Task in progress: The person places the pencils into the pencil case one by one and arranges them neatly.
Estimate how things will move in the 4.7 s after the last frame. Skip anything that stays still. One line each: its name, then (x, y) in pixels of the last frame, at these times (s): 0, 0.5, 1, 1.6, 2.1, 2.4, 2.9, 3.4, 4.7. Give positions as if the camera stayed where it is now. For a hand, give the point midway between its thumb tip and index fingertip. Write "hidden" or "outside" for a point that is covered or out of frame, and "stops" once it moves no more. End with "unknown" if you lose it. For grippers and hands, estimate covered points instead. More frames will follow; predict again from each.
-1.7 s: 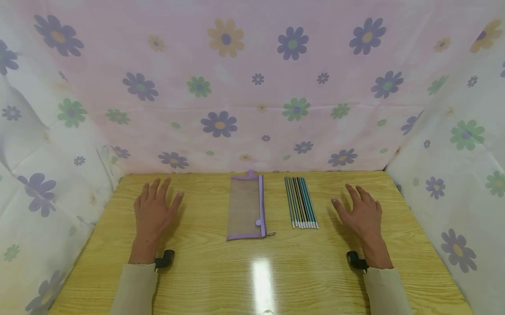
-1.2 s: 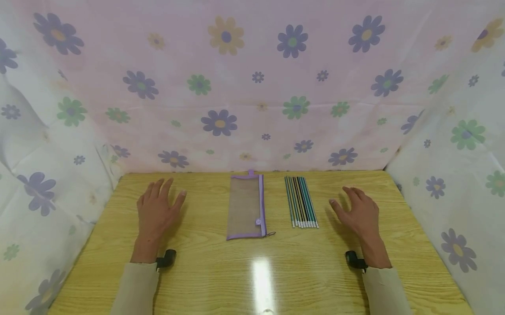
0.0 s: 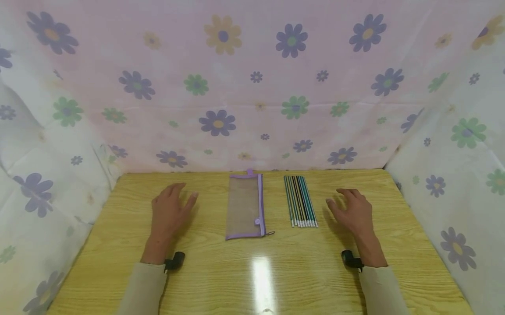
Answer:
left hand: (186, 190) (191, 189) (202, 189) (219, 192) (235, 193) (242, 195) (253, 194) (255, 197) (256, 202)
right hand: (328, 196) (326, 194) (320, 193) (315, 191) (311, 189) (309, 187) (307, 186) (307, 193) (311, 205)

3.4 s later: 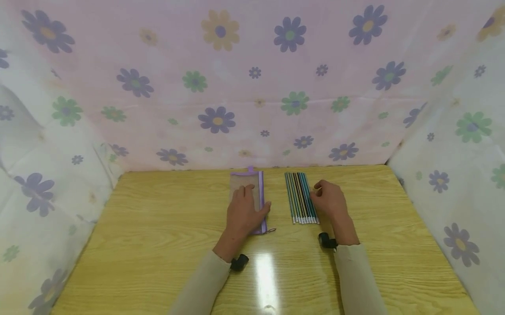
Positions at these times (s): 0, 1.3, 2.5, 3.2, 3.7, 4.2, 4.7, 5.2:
teal striped pencil: (311, 198) (312, 198) (312, 197) (295, 195) (283, 196) (276, 200) (271, 200) (269, 201)
right hand: (308, 190) (312, 202) (307, 203) (292, 200) (280, 200) (272, 202) (267, 201) (265, 200)

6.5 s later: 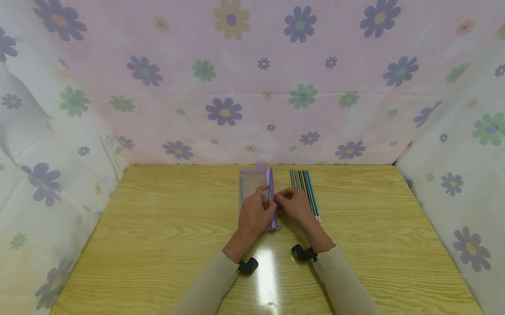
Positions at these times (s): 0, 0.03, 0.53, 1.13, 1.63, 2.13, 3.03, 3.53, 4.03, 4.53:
right hand: (271, 196) (271, 196) (279, 190) (290, 186) (302, 184) (310, 189) (309, 199) stops

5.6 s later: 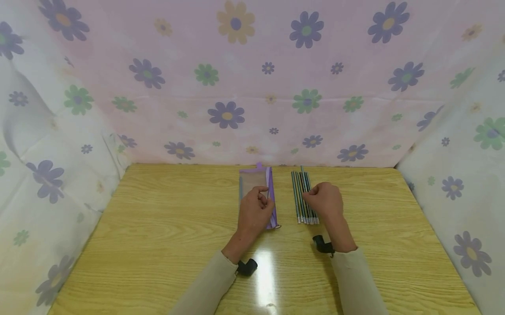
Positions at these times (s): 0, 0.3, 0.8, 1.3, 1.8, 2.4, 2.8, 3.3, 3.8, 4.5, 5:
teal striped pencil: (305, 194) (299, 194) (293, 195) (285, 197) (279, 199) (278, 198) (277, 198) (276, 198) (247, 198) stops
right hand: (302, 199) (297, 198) (289, 197) (281, 198) (275, 198) (273, 198) (273, 197) (272, 198) (274, 197) (290, 190) (300, 188)

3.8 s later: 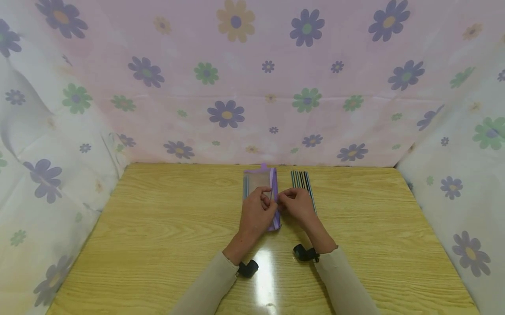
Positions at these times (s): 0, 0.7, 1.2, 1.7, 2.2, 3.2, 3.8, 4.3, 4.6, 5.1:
right hand: (274, 196) (289, 190) (299, 188) (307, 190) (309, 194) (308, 202) (308, 203) (309, 203) (307, 202) (302, 202)

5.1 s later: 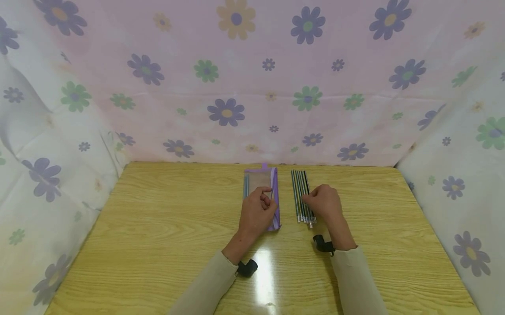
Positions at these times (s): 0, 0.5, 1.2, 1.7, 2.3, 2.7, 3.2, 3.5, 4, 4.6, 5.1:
blue striped pencil: (306, 199) (300, 198) (294, 198) (290, 198) (285, 199) (282, 199) (281, 199) (280, 199) (278, 199) (253, 197) (253, 197)
right hand: (302, 202) (295, 202) (290, 201) (287, 201) (281, 201) (280, 200) (277, 198) (276, 198) (275, 198) (278, 197) (286, 195)

